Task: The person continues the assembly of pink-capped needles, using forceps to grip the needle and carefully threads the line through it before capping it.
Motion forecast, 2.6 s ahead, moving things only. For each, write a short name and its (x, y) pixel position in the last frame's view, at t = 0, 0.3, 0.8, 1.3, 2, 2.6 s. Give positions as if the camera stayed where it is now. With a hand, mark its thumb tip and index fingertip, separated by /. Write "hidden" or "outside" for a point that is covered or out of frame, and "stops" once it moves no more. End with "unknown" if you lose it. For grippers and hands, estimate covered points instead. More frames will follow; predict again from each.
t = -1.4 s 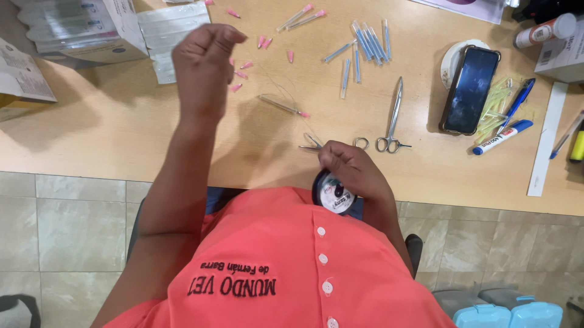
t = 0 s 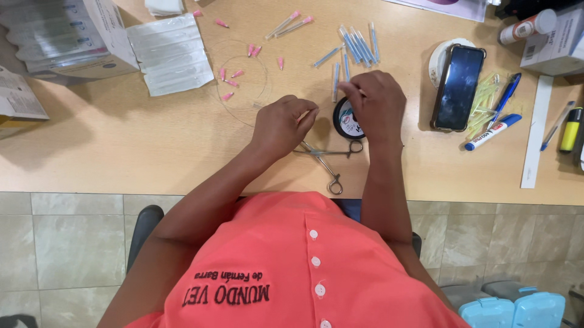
steel scissors: (386, 118) (386, 118) (388, 119) (369, 152) (339, 132) (397, 123)
steel forceps: (327, 160) (327, 160) (327, 160) (327, 160) (327, 160) (371, 158)
left hand: (316, 112)/(316, 108) (315, 112)/(314, 107) (313, 110)/(310, 107) (305, 105)/(302, 104) (288, 111)/(287, 109) (283, 118)/(283, 117)
right hand: (339, 83)/(353, 88) (386, 139)/(396, 125) (387, 147)/(397, 137) (364, 157)/(363, 160) (327, 149)/(330, 149) (382, 144)/(390, 142)

